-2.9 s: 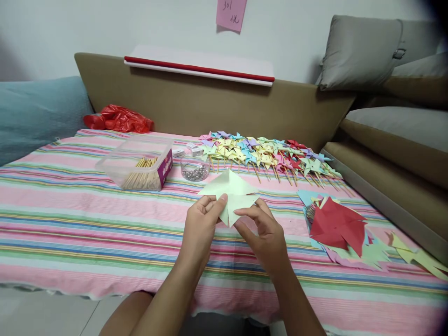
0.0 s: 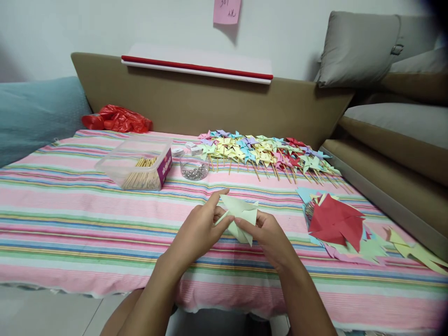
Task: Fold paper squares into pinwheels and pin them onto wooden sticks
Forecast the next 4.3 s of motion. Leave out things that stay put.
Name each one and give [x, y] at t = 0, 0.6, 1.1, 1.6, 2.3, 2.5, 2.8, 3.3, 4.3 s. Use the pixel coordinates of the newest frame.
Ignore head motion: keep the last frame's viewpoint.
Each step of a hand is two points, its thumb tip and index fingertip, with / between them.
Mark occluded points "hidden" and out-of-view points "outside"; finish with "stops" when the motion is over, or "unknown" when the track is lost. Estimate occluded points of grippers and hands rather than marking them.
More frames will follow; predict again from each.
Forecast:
light green paper pinwheel: [238, 216] [247, 197] [223, 192] [231, 192] [239, 195] [238, 195] [240, 195] [238, 195] [244, 200]
left hand: [234, 216]/[232, 191] [244, 200]/[240, 206] [223, 189]/[222, 195] [231, 194]/[228, 203] [237, 198]/[235, 207] [238, 198]/[234, 207] [240, 199]/[235, 205] [234, 200]/[231, 209] [237, 205]/[230, 196]
right hand: [236, 215]/[231, 211] [244, 201]/[240, 196] [244, 207]/[258, 184] [239, 205]/[237, 204] [241, 202]/[245, 207] [240, 202]/[244, 207] [239, 202]/[243, 208] [240, 203]/[259, 197] [244, 200]/[240, 199]

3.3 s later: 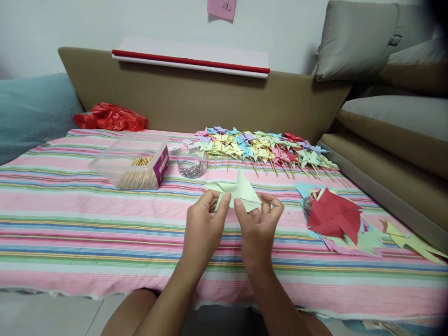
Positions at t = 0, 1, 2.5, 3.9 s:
light green paper pinwheel: [237, 192] [242, 197] [227, 192] [230, 194]
left hand: [232, 197]/[229, 207] [236, 202]/[228, 193] [231, 193]/[230, 202] [232, 197]/[225, 213]
right hand: [238, 200]/[258, 193] [242, 197]/[238, 196] [240, 200]/[241, 202] [232, 201]/[235, 205]

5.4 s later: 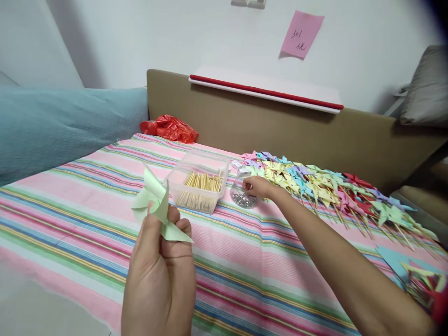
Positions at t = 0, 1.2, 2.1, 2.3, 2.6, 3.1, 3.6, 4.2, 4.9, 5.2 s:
light green paper pinwheel: [157, 209] [234, 201] [319, 233] [339, 247] [382, 269] [380, 274] [382, 276] [390, 282] [395, 295] [389, 293]
small metal pin: hidden hidden hidden [398, 287] [394, 288] [387, 294] [388, 291] hidden hidden hidden
left hand: [157, 208]/[161, 199] [235, 199]/[237, 200] [331, 238]/[312, 244] [347, 255]/[331, 266] [390, 282]/[370, 296] [401, 291]/[382, 298] [405, 296]/[378, 316] [401, 303]/[390, 298] [379, 301]/[394, 292] [367, 293]/[389, 289]
right hand: [242, 192]/[242, 188] [347, 266]/[330, 252] [358, 286]/[343, 281] [418, 303]/[404, 297] [406, 297]/[400, 297] [401, 301]/[392, 300] [401, 300]/[388, 297] [417, 302]/[407, 276] [400, 299]/[380, 278] [396, 297]/[380, 279]

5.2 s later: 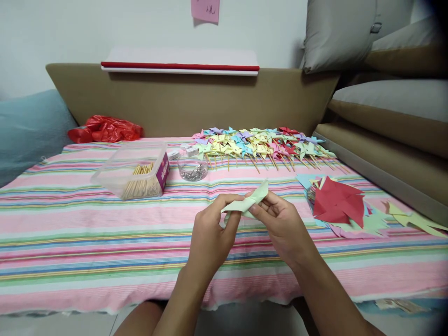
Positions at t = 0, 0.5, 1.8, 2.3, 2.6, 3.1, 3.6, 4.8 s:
light green paper pinwheel: [246, 203] [242, 204] [241, 203] [239, 199] [238, 200] [248, 195] [256, 209] [255, 220]
wooden stick: hidden hidden hidden hidden hidden [184, 173] [234, 198] [241, 212]
left hand: [237, 208]/[246, 200] [234, 206]/[239, 200] [120, 174]/[124, 174] [158, 158]/[150, 163] [152, 163]/[144, 167] [187, 176]/[188, 176] [229, 212]/[236, 201] [227, 230]/[235, 223]
right hand: [246, 203]/[245, 196] [248, 203]/[247, 200] [239, 204]/[241, 202] [236, 199]/[237, 200] [236, 198]/[236, 200] [249, 195]/[246, 192] [258, 207]/[255, 205] [259, 211]/[257, 208]

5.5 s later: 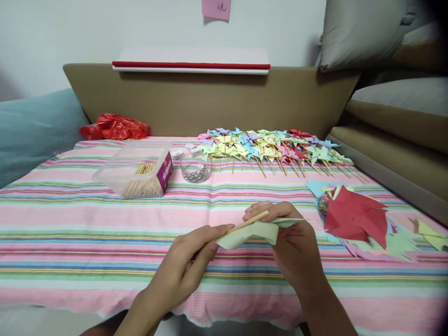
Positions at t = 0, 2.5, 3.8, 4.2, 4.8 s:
light green paper pinwheel: [253, 231] [320, 151] hidden hidden hidden
wooden stick: [237, 229] [329, 162] hidden hidden hidden
red paper square: [356, 216] [356, 216] [359, 209] [385, 211] [252, 219]
right hand: [258, 225]/[266, 223] [324, 158]/[329, 161] [340, 227]/[335, 214] [423, 211]/[404, 194] [267, 207]/[262, 207]

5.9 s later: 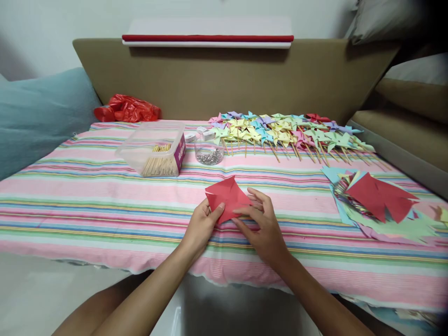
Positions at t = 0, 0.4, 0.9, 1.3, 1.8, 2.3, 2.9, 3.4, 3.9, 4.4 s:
red paper square: [228, 199] [230, 195] [228, 195] [238, 204] [243, 205] [238, 197] [225, 192] [234, 196] stops
left hand: [229, 202]/[230, 199] [233, 205]/[233, 203] [233, 204]/[232, 213] [240, 211]/[236, 201] [242, 214]/[238, 195] [236, 203]/[235, 203] [223, 196]/[223, 206] [235, 202]/[220, 222] [236, 204]/[228, 221] [237, 205]/[227, 218]
right hand: [237, 219]/[234, 214] [243, 206]/[242, 208] [242, 207]/[241, 210] [257, 193]/[249, 193] [244, 207]/[242, 211] [239, 200]/[236, 197] [233, 213]/[231, 210] [238, 205]/[239, 208] [237, 206]/[243, 211] [236, 207]/[243, 212]

